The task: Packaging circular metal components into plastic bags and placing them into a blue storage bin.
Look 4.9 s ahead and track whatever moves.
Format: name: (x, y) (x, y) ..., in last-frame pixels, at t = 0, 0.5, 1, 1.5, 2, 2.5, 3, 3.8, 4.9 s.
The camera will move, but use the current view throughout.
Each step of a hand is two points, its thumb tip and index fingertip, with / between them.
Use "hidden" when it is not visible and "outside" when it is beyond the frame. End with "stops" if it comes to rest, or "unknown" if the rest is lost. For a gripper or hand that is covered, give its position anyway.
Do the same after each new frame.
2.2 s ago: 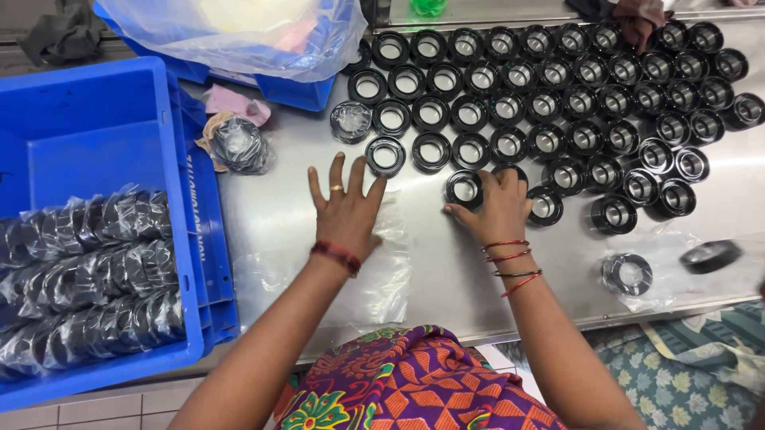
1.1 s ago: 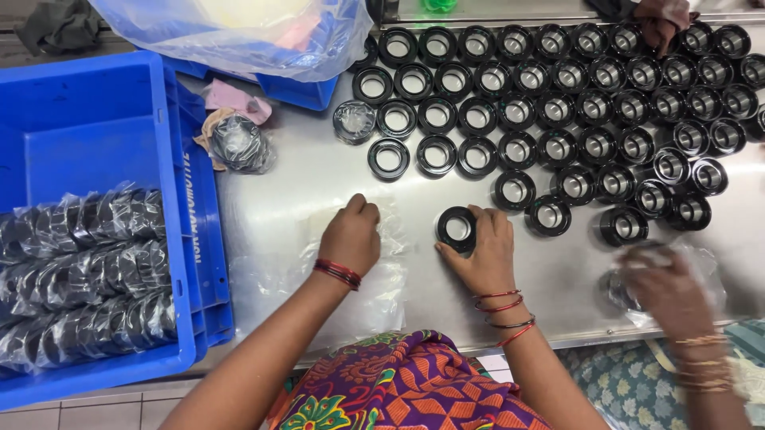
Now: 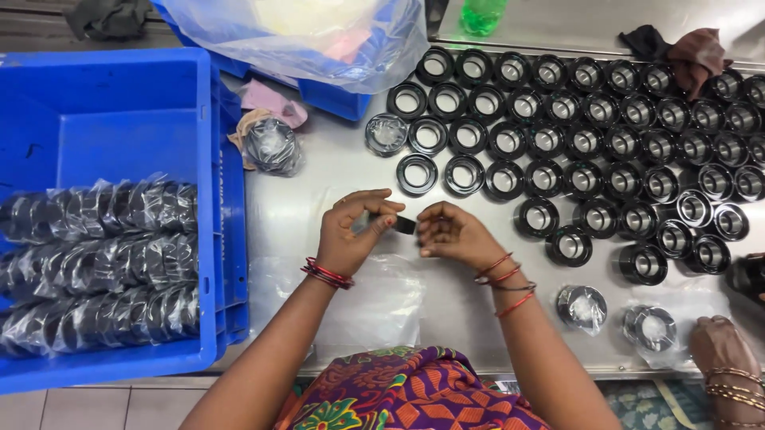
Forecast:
black metal ring: (402, 225) (388, 221) (368, 208) (393, 245) (424, 226) (368, 209) stops
clear plastic bag: (385, 233) (385, 237) (383, 232) (418, 244) (420, 230) (368, 209) stops
stack of clear plastic bags: (371, 296) (371, 296) (371, 296) (371, 296) (371, 296) (372, 310) (387, 301) (387, 302) (348, 296)
left hand: (392, 218)/(392, 216) (381, 215)/(379, 213) (389, 202)/(385, 205) (413, 271)/(414, 262) (401, 274)/(393, 250) (385, 305)/(389, 259) (379, 283)/(373, 257) (381, 225)/(385, 251) (385, 293)/(376, 284)
right hand: (425, 250)/(420, 220) (392, 239)/(403, 191) (402, 266)/(413, 208) (408, 238)/(408, 225) (418, 236)/(425, 229) (438, 254)/(432, 241) (442, 302)/(438, 271) (380, 277)/(381, 270) (410, 310)/(411, 289)

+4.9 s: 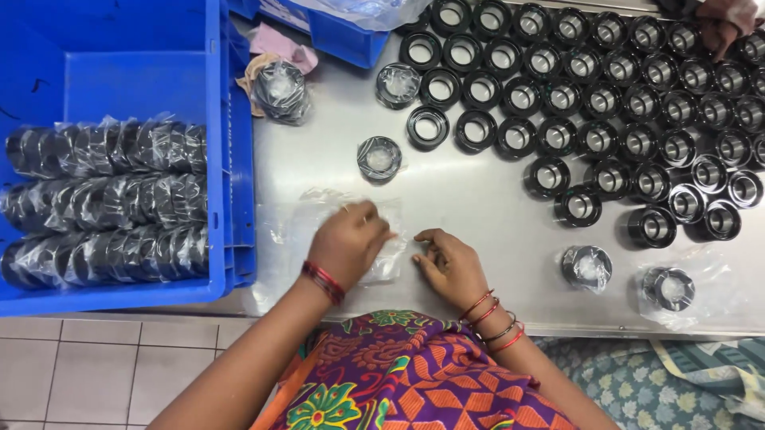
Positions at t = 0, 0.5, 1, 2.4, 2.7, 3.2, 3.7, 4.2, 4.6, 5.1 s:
black metal ring: (427, 127) (427, 127) (435, 153) (413, 221) (465, 189) (423, 156) stops
black metal ring: (475, 130) (475, 130) (475, 130) (475, 130) (475, 130) (474, 128) (452, 237) (460, 237) (460, 235) (466, 246)
clear plastic bag: hidden hidden (387, 230) (411, 228) (465, 190) (423, 156) stops
stack of clear plastic bags: (356, 242) (356, 225) stops
left hand: (393, 238)/(384, 229) (403, 236)/(399, 232) (392, 225)/(391, 220) (402, 238)/(398, 231) (388, 228)/(393, 222) (404, 227)/(406, 227) (406, 244)/(408, 239) (410, 248)/(408, 244) (420, 252)/(419, 242) (416, 244)/(416, 237)
right hand: (416, 260)/(419, 239) (470, 177)/(465, 171) (433, 183)/(432, 137) (432, 223)/(419, 216) (461, 204)/(461, 189) (458, 154)/(490, 123) (464, 262)/(445, 226) (469, 260)/(451, 226) (470, 257)/(452, 224) (478, 266)/(454, 235)

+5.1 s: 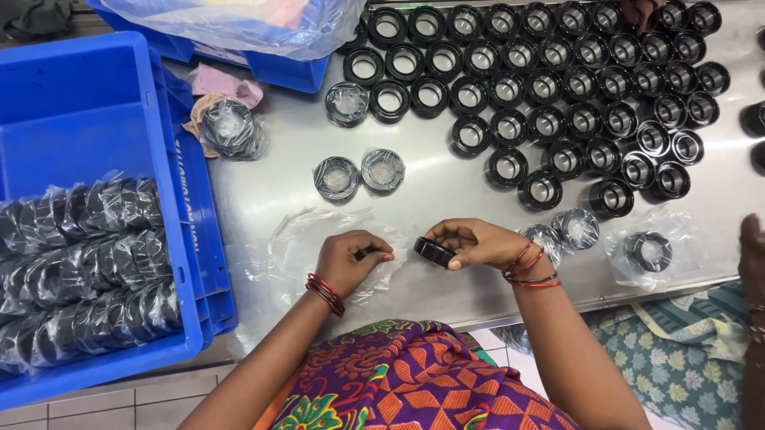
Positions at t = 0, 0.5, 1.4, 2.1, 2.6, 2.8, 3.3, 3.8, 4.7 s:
black metal ring: (435, 252) (394, 239) (380, 229) (361, 223) (318, 200) (361, 214) (385, 216) (381, 171) (385, 169)
black metal ring: (507, 167) (507, 167) (507, 167) (507, 167) (507, 167) (507, 167) (507, 167) (507, 167) (472, 186)
clear plastic bag: (385, 263) (376, 259) (377, 245) (375, 228) (348, 226) (376, 209) (383, 212) (381, 171) (385, 169)
left hand: (389, 257)/(388, 250) (375, 251)/(373, 246) (369, 237)/(364, 233) (352, 201)/(349, 201) (308, 168)/(310, 171) (348, 187)/(350, 188) (371, 224)/(365, 213) (404, 262)/(404, 252) (406, 242)/(405, 235)
right hand: (451, 268)/(425, 240) (410, 233)/(416, 246) (387, 263)/(395, 204) (394, 232)/(397, 177) (375, 271)/(380, 188) (366, 225)/(364, 203) (390, 196)/(377, 198) (410, 194)/(387, 171) (464, 204)/(483, 167)

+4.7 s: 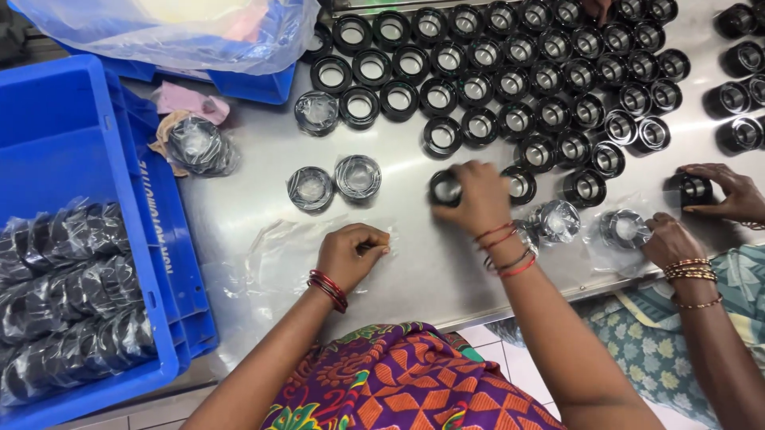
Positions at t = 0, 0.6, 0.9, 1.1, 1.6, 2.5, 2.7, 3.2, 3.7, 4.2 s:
black metal ring: (447, 189) (433, 207) (434, 213) (419, 249) (376, 245) (366, 231) (384, 224) (426, 200) (401, 179) (401, 179)
clear plastic bag: (380, 251) (376, 251) (378, 254) (377, 256) (371, 252) (403, 234) (385, 231) (426, 200) (401, 179) (401, 179)
left hand: (385, 249)/(383, 243) (369, 236)/(370, 235) (380, 244)/(380, 242) (383, 249)/(384, 244) (355, 228)/(357, 231) (383, 244)/(379, 239) (372, 256)/(374, 245) (357, 266)/(356, 259) (364, 256)/(365, 248) (363, 255)/(365, 249)
right hand: (440, 207)/(457, 170) (403, 266)/(400, 258) (425, 233)/(432, 180) (421, 259)/(417, 197) (392, 289)/(382, 223) (374, 233)/(376, 211) (392, 230)/(389, 224) (431, 215)/(428, 201) (389, 244)/(386, 251) (491, 197)/(531, 163)

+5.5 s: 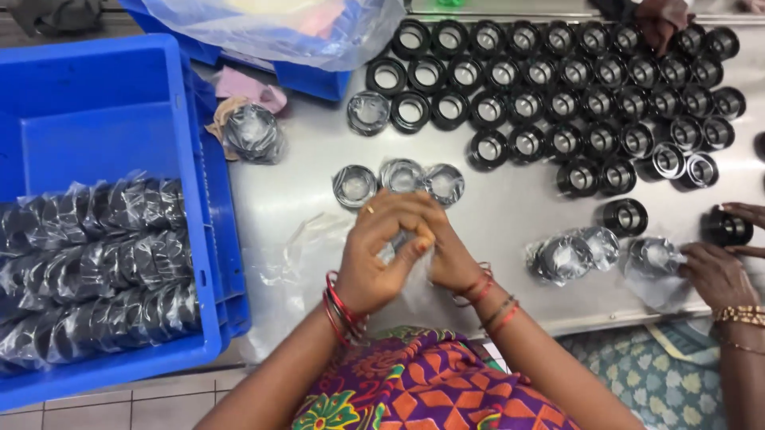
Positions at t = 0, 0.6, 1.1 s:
black metal ring: (400, 241) (422, 237) (449, 183)
clear plastic bag: (409, 253) (424, 246) (449, 183)
left hand: (426, 241)/(424, 236) (408, 258)/(406, 250) (399, 264)/(397, 261)
right hand: (396, 258)/(393, 218) (430, 242)/(420, 239) (479, 185)/(477, 160)

